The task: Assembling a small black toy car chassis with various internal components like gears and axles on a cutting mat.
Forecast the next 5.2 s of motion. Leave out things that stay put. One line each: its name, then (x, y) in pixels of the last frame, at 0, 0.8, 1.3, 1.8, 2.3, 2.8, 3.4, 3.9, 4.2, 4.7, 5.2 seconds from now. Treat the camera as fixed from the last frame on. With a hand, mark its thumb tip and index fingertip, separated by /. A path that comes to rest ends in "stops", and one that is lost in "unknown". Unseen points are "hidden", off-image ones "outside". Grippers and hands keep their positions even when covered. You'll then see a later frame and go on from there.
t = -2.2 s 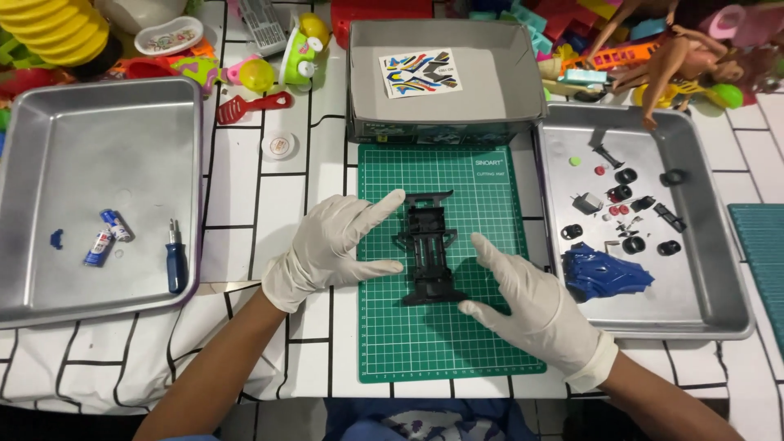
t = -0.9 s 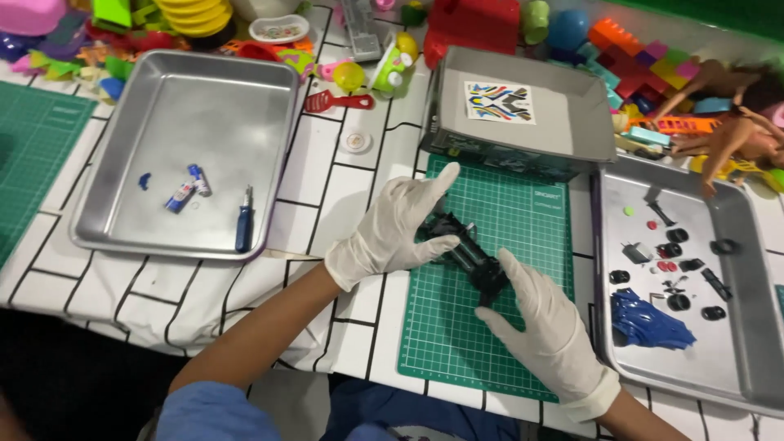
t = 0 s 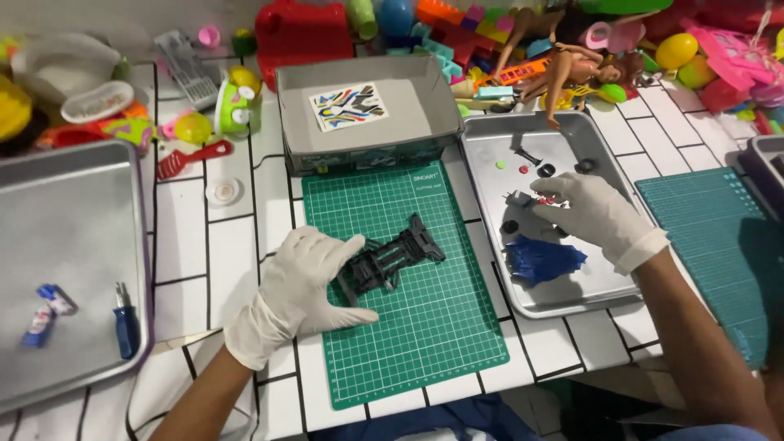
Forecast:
black toy wheel: (544, 188) (544, 188) (544, 188) (544, 188) (565, 177) (591, 178) (591, 167) (566, 174) (553, 185) stops
left hand: (380, 323)/(361, 239) (370, 310)/(357, 229) (371, 307)/(360, 235) (380, 328)/(374, 226) (393, 291)/(386, 223) stops
right hand: (538, 209)/(535, 186) (532, 205)/(530, 188) (530, 200)/(532, 209) (568, 198)/(556, 182) (571, 187)/(562, 167) (596, 189)/(583, 167) (588, 169)/(584, 155) (571, 182)/(563, 160) (569, 198)/(567, 162) (596, 167)/(579, 157) (582, 170)/(576, 162)

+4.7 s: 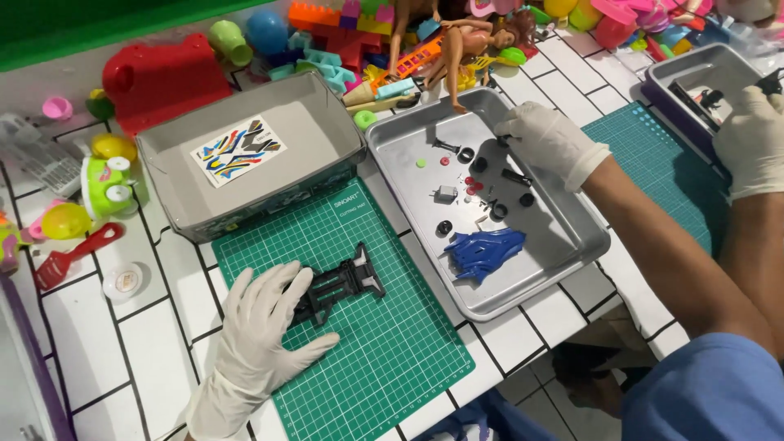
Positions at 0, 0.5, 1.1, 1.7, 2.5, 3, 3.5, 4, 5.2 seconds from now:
black toy wheel: hidden (506, 142) (505, 142) (462, 179) (366, 323) (366, 327) (372, 326) stops
left hand: (341, 336)/(308, 273) (342, 337)/(309, 273) (345, 336)/(314, 270) (363, 343)/(348, 322) (369, 330)/(354, 293) (378, 349)/(351, 310) (374, 348)/(353, 305) (379, 338)/(355, 310) (381, 328)/(359, 310)
right hand: (513, 139)/(495, 131) (502, 144)/(495, 136) (503, 145)/(496, 137) (463, 190)/(464, 162) (384, 317)/(373, 299) (380, 317)/(372, 312) (397, 341)/(377, 316) (381, 337)/(375, 304) (414, 315)/(388, 303)

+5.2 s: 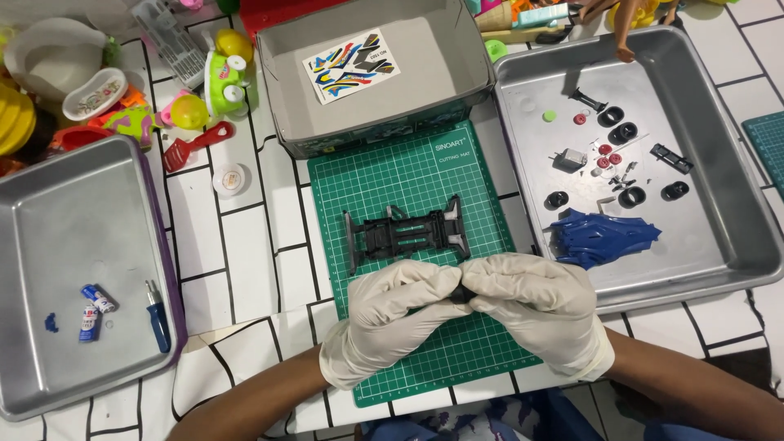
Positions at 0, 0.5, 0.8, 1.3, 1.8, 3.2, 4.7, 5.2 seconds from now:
black toy wheel: (461, 294) (465, 288) (463, 301) (462, 310) hidden hidden hidden hidden
left hand: (469, 303)/(453, 280) (464, 302)/(457, 278) (469, 320)/(457, 286) (467, 325)/(456, 310) (454, 313)/(430, 255) (312, 230)/(299, 205) (303, 225)/(298, 202) (287, 233)/(287, 204)
right hand: (505, 296)/(479, 276) (468, 303)/(478, 282) (469, 311)/(464, 274) (464, 313)/(469, 295) (457, 327)/(466, 310) (641, 208)/(632, 190) (635, 207)/(624, 186) (635, 213)/(618, 199)

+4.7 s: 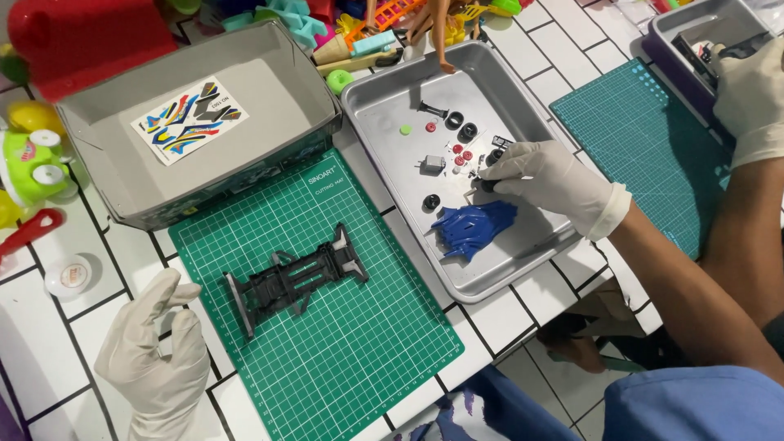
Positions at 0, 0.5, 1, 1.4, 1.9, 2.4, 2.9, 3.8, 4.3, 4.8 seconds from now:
left hand: (178, 299)/(165, 276) (165, 312)/(156, 280) (165, 304)/(155, 272) (165, 306)/(157, 277) (150, 304)/(149, 281) (150, 304)/(150, 277) (136, 303)/(140, 278) (138, 307)/(132, 281) (142, 305)/(137, 277) (142, 303)/(136, 275)
right hand: (498, 189)/(485, 174) (499, 195)/(484, 186) (498, 191)/(487, 177) (497, 191)/(491, 185) (493, 152)/(486, 158) (536, 176)/(490, 179) (445, 204)/(439, 192) (460, 115)/(448, 108) (460, 122)/(446, 109) (468, 114)/(453, 110)

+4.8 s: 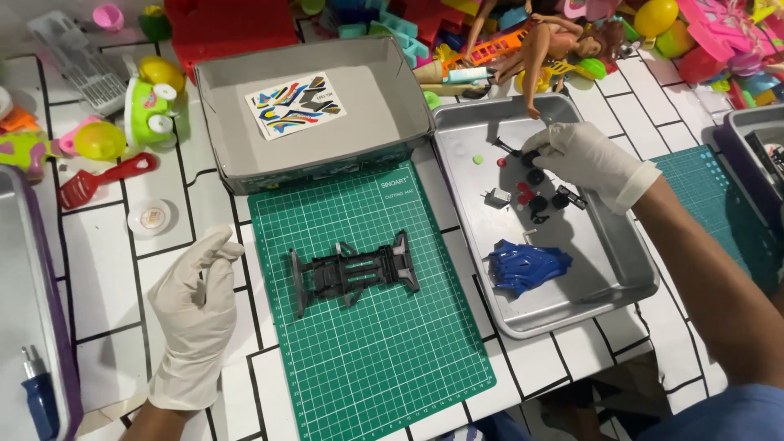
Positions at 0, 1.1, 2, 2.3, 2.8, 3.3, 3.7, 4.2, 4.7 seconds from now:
black toy tire: (530, 158) (526, 160) (538, 219) (560, 205) (569, 213) (587, 207) (617, 207) (595, 198) hidden
right hand: (540, 159)/(525, 152) (540, 165)/(530, 159) (553, 228)/(527, 205) (563, 214)/(546, 180) (562, 225)/(556, 201) (583, 220)/(574, 196) (620, 215)/(605, 189) (596, 203)/(583, 189) (567, 236)/(555, 219)

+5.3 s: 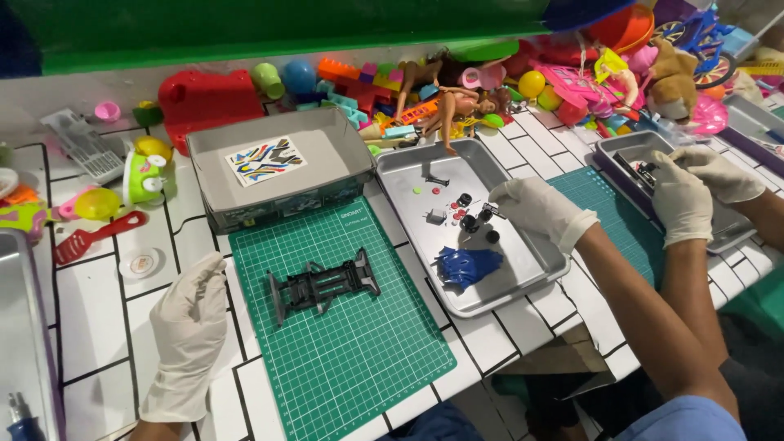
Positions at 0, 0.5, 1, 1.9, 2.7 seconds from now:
black toy tire: hidden (502, 196) (515, 206) (507, 210) hidden

